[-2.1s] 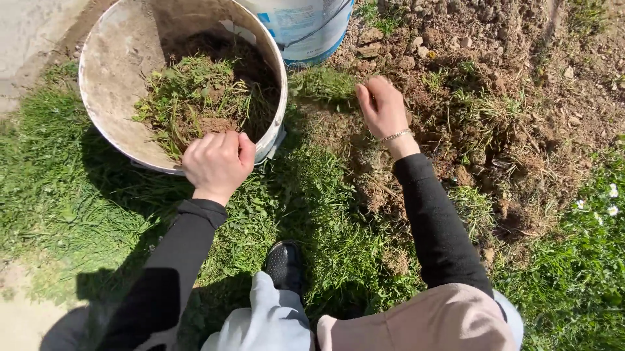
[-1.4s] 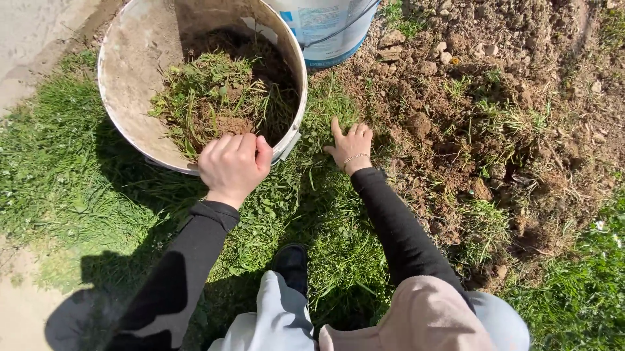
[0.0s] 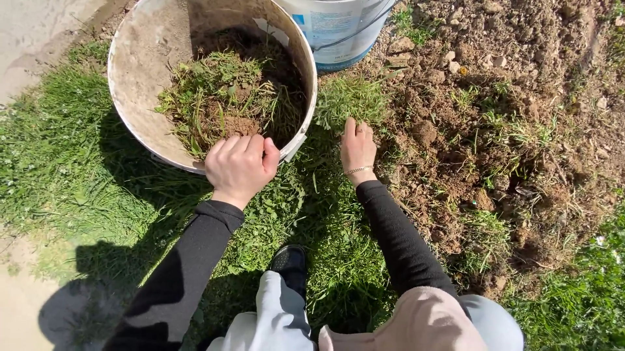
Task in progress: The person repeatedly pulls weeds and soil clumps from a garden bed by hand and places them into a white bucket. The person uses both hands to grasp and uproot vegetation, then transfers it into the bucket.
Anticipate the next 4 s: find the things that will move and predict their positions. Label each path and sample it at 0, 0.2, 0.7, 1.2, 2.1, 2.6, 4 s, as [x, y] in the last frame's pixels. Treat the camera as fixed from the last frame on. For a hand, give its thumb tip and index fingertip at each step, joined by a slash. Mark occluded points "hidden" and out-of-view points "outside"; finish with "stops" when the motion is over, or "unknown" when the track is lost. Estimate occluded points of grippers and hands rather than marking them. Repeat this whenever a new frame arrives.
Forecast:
dirty white bucket: [212, 83] [213, 84] [204, 86] [215, 90] [212, 90] [209, 90] [212, 99]
leafy green weed clump: [350, 102] [349, 107] [292, 42] [202, 101] [191, 112] stops
small rooty soil clump: hidden hidden hidden hidden [373, 138] [357, 150] [232, 61]
left hand: [268, 142]/[258, 153] [268, 142]/[259, 153] [267, 144]/[259, 153] [259, 160]/[254, 162] [266, 147]/[258, 159] [265, 145]/[257, 159] [264, 150]/[258, 166]
right hand: [347, 137]/[349, 126] [347, 145]/[347, 131] [317, 89]/[314, 74] [231, 106]/[231, 96] [378, 135]/[395, 114] [356, 167]/[362, 133] [338, 85]/[338, 71]

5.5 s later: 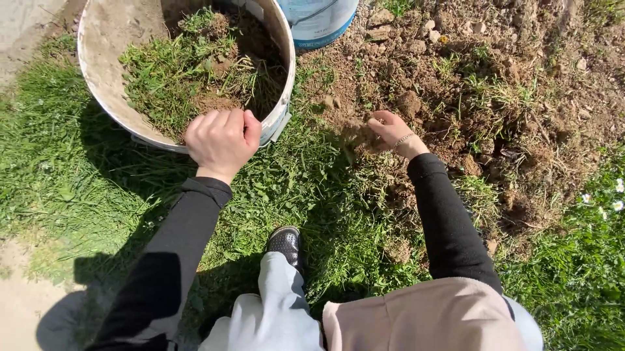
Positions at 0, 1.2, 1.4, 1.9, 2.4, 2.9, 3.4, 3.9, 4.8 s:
dirty white bucket: [186, 62] [187, 56] [187, 60] [187, 62] [196, 58] [207, 58] [202, 58] [200, 55] [189, 50]
dry root and soil clump: [359, 137] outside [214, 57] stops
large grass clump with soil: hidden hidden hidden [504, 97] [504, 97] [504, 97] [513, 91] [509, 84] [430, 48]
right hand: [357, 123]/[364, 117] [231, 7]/outside [302, 37]/[297, 25] [346, 164]/[343, 146] [278, 33]/outside [468, 95]/[484, 87] [494, 93]/[527, 83] [501, 106]/[514, 105] [450, 46]/[455, 47]

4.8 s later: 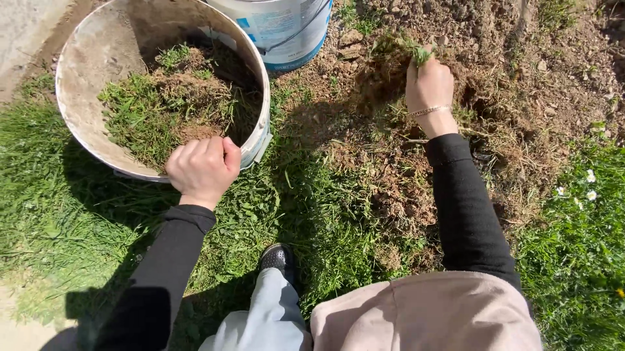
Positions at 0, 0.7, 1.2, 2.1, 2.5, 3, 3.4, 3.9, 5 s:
dirty white bucket: [163, 88] [161, 86] [160, 90] [159, 90] [160, 96] stops
large grass clump with soil: [393, 66] [318, 96] [341, 77] [328, 89] [333, 91] [245, 15] [155, 96] stops
small weed with soil ball: hidden hidden hidden hidden hidden hidden hidden [337, 93] [302, 51]
left hand: [226, 141]/[220, 154] [225, 141]/[218, 154] [226, 140]/[221, 154] [224, 141]/[219, 155] [226, 146]/[221, 158] [223, 143]/[222, 155] [229, 148]/[221, 159] [230, 155]/[223, 168] [226, 146]/[226, 161]
right hand: [410, 63]/[415, 64] [306, 116]/[332, 84] [345, 95]/[357, 84] [331, 129]/[328, 102] [335, 111]/[343, 104] [266, 45]/[270, 41] [181, 81]/[185, 51] [328, 105]/[334, 91] [295, 49]/[303, 24]

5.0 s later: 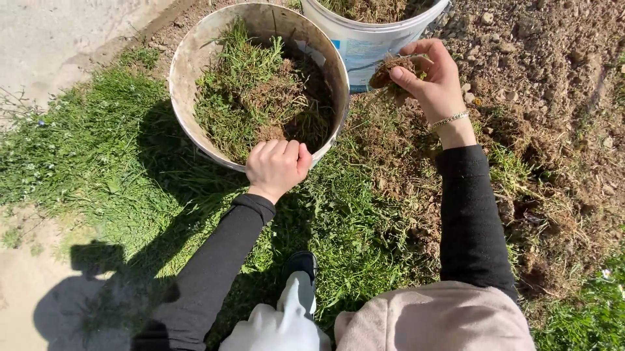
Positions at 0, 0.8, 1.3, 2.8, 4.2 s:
loose weed scraps: hidden [381, 136] [374, 125] hidden hidden
small weed tuft: hidden hidden hidden [444, 133] [428, 143]
right hand: [393, 72]/[407, 51] [362, 154]/[382, 121] [373, 134]/[390, 115] [436, 138]/[444, 130] [435, 140]/[439, 136]

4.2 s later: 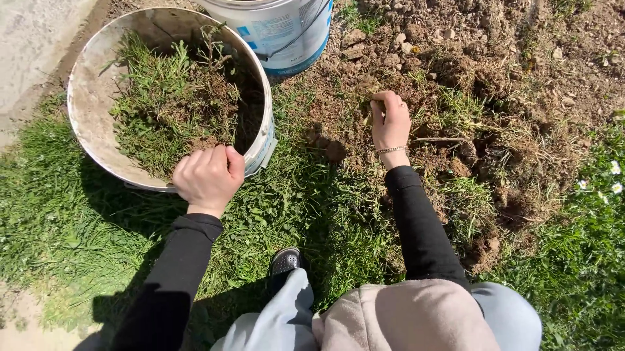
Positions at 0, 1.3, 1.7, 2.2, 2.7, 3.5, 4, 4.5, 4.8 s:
small weed tuft: [371, 105] [344, 110] [208, 60] [181, 89] stops
brown soil clod: hidden hidden hidden [337, 148] [338, 131] [325, 118] [229, 63] [189, 139] [189, 139]
right hand: [375, 101]/[376, 96] [336, 121]/[332, 108] [210, 92]/[186, 44] [338, 132]/[334, 125] [345, 124]/[335, 120] [328, 112]/[325, 110] [239, 71]/[227, 45] [410, 125]/[415, 111] [433, 142]/[440, 120]

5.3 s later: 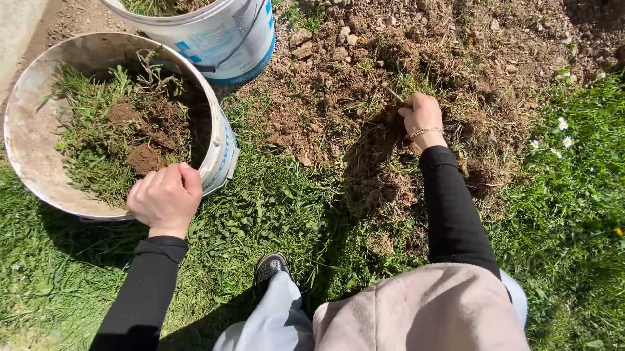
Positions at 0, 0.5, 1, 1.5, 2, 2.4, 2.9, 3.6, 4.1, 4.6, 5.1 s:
dirty white bucket: [116, 127] [112, 126] [109, 127] [104, 133] [108, 133] [115, 139] [124, 142] [117, 137] stops
stick with grass bunch: [406, 96] [389, 29] [348, 86] [101, 83] [161, 128] stops
green grass tuft with roots: hidden hidden [409, 102] [409, 102] [409, 102] [417, 95] [411, 97] [433, 76] [377, 73] [344, 112] [332, 111]
left hand: [180, 166]/[181, 179] [176, 160]/[180, 177] [176, 160]/[181, 179] [180, 165]/[183, 175] [177, 167]/[176, 183] [175, 170]/[175, 188] [164, 165]/[172, 187] [173, 165]/[178, 184] [178, 168]/[179, 184] [183, 169]/[184, 186] [183, 170]/[184, 186]
right hand: [398, 111]/[409, 108] [388, 29]/[397, 23] [339, 86]/[347, 80] [116, 86]/[120, 80] [282, 81]/[280, 67] [403, 128]/[417, 99] [412, 122]/[416, 120] [424, 82]/[428, 95] [369, 87]/[376, 94] [350, 132]/[351, 129] [351, 113]/[360, 100]

